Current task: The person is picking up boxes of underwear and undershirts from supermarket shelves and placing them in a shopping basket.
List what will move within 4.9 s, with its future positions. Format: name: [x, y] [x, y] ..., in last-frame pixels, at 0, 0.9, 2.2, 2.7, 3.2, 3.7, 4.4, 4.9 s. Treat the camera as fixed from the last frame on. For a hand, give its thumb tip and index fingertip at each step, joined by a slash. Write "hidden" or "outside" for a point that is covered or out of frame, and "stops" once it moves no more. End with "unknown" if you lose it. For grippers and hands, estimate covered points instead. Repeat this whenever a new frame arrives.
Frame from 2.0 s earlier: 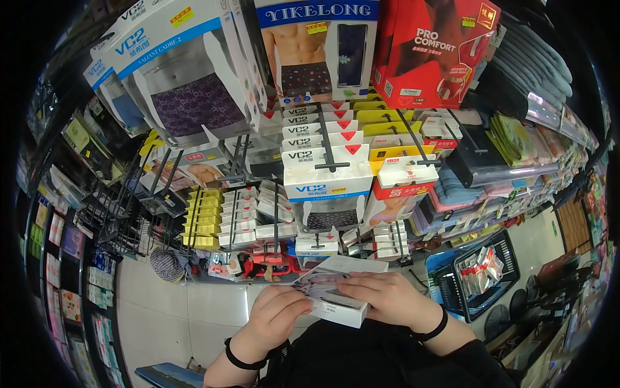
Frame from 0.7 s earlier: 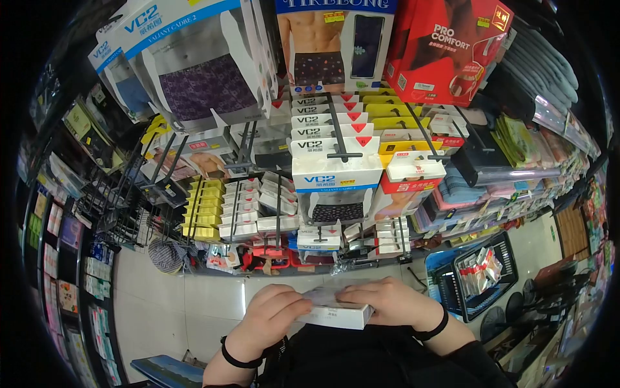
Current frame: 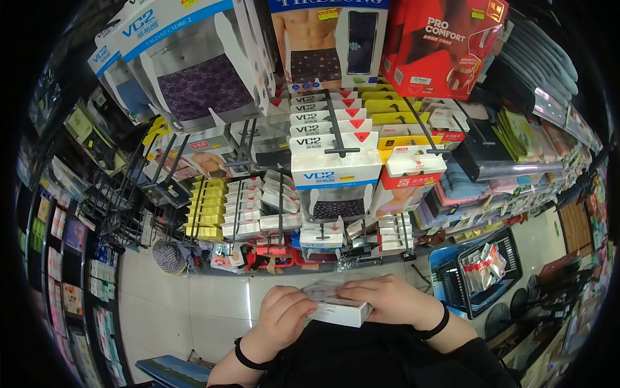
white and gray men's underwear box: [335, 301] [335, 298] [360, 285] [357, 290] [370, 288] [385, 282] [393, 284] [394, 286]
left hand: [311, 306]/[312, 304] [313, 304]/[312, 300] [331, 296]/[337, 288] [327, 300]/[338, 288] [342, 300]/[346, 293] [351, 288]/[360, 278] [368, 299]/[379, 283] [369, 296]/[377, 281]
right hand: [359, 315]/[342, 294] [357, 312]/[342, 291] [379, 299]/[371, 284] [382, 305]/[363, 284] [393, 299]/[379, 282] [406, 295]/[394, 274] [414, 295]/[402, 275] [413, 300]/[399, 281]

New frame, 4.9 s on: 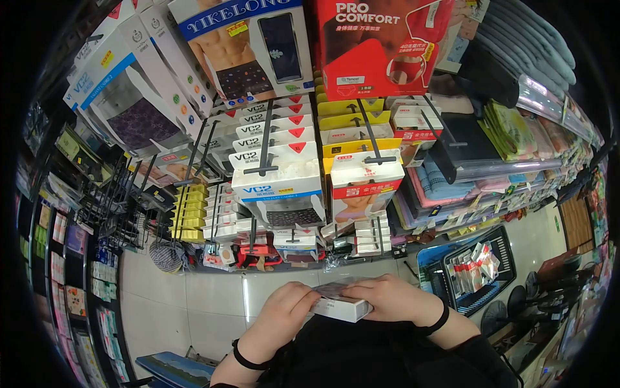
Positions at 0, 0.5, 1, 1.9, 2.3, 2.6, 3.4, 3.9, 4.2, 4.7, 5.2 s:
white and gray men's underwear box: [337, 300] [340, 306] [337, 315] [336, 303] [335, 307] [338, 311] [331, 310] [333, 291] [337, 287] [340, 295] [346, 296]
left hand: [310, 307]/[316, 295] [309, 314]/[319, 302] [309, 312]/[319, 308] [300, 311]/[300, 301] [310, 312]/[313, 307] [312, 320]/[314, 313] [304, 325]/[309, 315] [310, 329]/[313, 325] [311, 335]/[314, 331] [310, 334]/[314, 332] [312, 329]/[320, 325]
right hand: [360, 315]/[344, 294] [361, 318]/[348, 300] [363, 323]/[347, 307] [363, 312]/[343, 293] [357, 317]/[339, 300] [358, 321]/[339, 304] [355, 321]/[334, 304] [355, 315]/[336, 306] [356, 315]/[341, 308] [363, 320]/[346, 312] [367, 318]/[350, 309]

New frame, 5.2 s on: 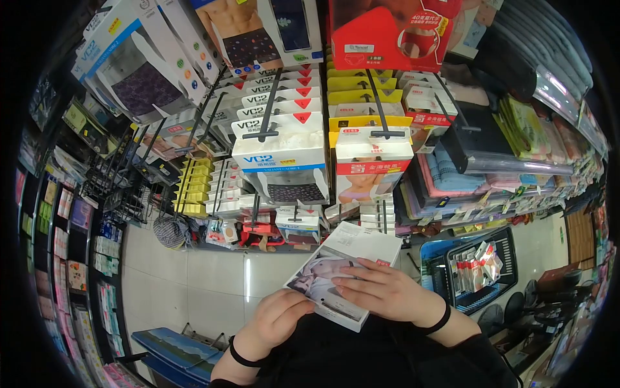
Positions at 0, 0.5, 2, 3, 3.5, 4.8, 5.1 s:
white and gray men's underwear box: [342, 275] [344, 275] [353, 281] [345, 289] [345, 287] [327, 290] [299, 291]
left hand: [303, 307]/[311, 303] [301, 307]/[311, 302] [309, 313]/[321, 299] [317, 298]/[324, 284] [315, 295]/[322, 280] [293, 298]/[300, 288] [268, 297]/[272, 289]
right hand: [362, 301]/[344, 289] [362, 300]/[342, 289] [369, 303]/[348, 289] [372, 301]/[350, 282] [367, 301]/[347, 281] [348, 304]/[326, 281] [322, 305]/[300, 282]

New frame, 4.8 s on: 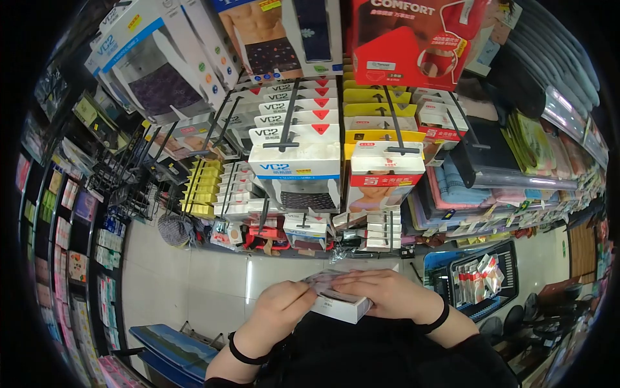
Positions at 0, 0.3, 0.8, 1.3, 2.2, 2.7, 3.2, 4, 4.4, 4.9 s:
white and gray men's underwear box: [338, 295] [311, 295] [254, 306] [223, 302] [173, 224] [171, 203] [195, 160] hidden hidden hidden
left hand: [304, 301]/[312, 293] [280, 300]/[285, 292] [230, 306]/[225, 297] [202, 300]/[199, 296] [164, 235]/[170, 221] [161, 209]/[167, 199] [180, 168]/[180, 160] [265, 225]/[272, 230] [398, 248]/[395, 249] [449, 282]/[444, 278]
right hand: [357, 310]/[338, 287] [332, 310]/[312, 287] [280, 318]/[257, 294] [246, 312]/[224, 291] [171, 224]/[175, 200] [168, 204]/[178, 177] [220, 253]/[215, 235] [400, 277]/[395, 271] [484, 273]/[482, 275] [500, 272]/[511, 255]

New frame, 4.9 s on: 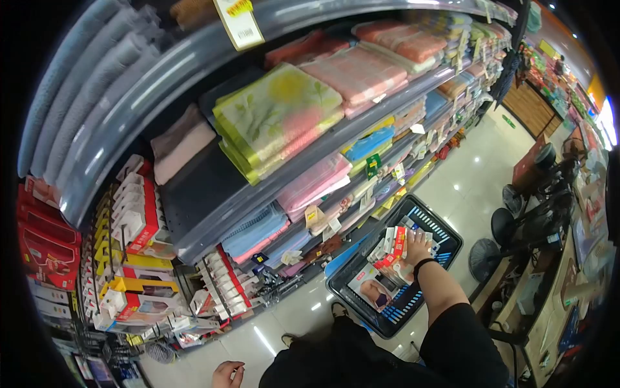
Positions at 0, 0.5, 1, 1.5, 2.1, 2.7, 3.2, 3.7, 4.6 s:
red and white box picturing lilac underwear: [411, 243] [399, 261] [226, 339] [176, 310] [170, 282] [156, 252] stops
red and white box picturing brown underwear: [391, 267] [391, 267] [391, 267] [391, 267] [391, 267] [393, 265] [397, 265] [390, 273] [179, 335]
left hand: [242, 370]/[242, 366] [241, 379]/[241, 374] [257, 380]/[234, 352] [187, 345]/[181, 330] [167, 312]/[175, 305] [205, 299]/[208, 294] [225, 327]/[228, 324] [229, 340]/[231, 336] [207, 365]/[195, 346]
right hand: [405, 263]/[411, 233] [401, 279]/[407, 240] [245, 373]/[224, 309] [193, 335]/[188, 316] [196, 326]/[189, 307] [391, 290]/[405, 273] [395, 282]/[410, 258] [386, 293]/[407, 262] [211, 345]/[203, 319]

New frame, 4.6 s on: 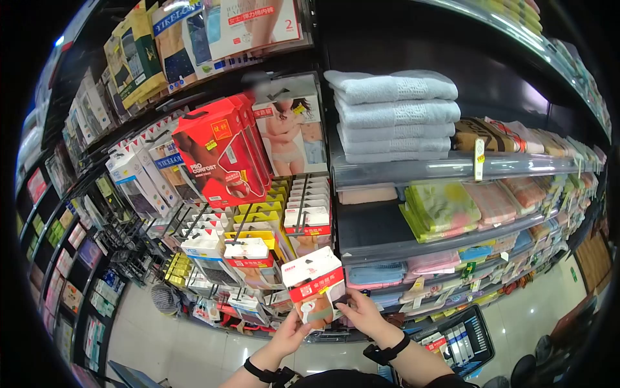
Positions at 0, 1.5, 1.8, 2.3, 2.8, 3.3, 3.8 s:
red and white box picturing brown underwear: [316, 288] [314, 244] [313, 234] stops
red and white underwear box with dark window: [436, 349] [436, 349] [436, 349] [441, 337] [442, 337] [416, 342] [331, 304]
left hand: [311, 322]/[308, 305] [302, 258]/[307, 258] [321, 272]/[327, 274] [338, 314]/[340, 316] [332, 320]/[333, 322] [348, 341]/[350, 334] [333, 331]/[329, 310]
right hand: [335, 308]/[339, 289] [375, 326]/[372, 321] [425, 345]/[425, 348] [434, 351]/[454, 345] [435, 345]/[439, 346] [431, 358]/[411, 333] [352, 328]/[363, 292]

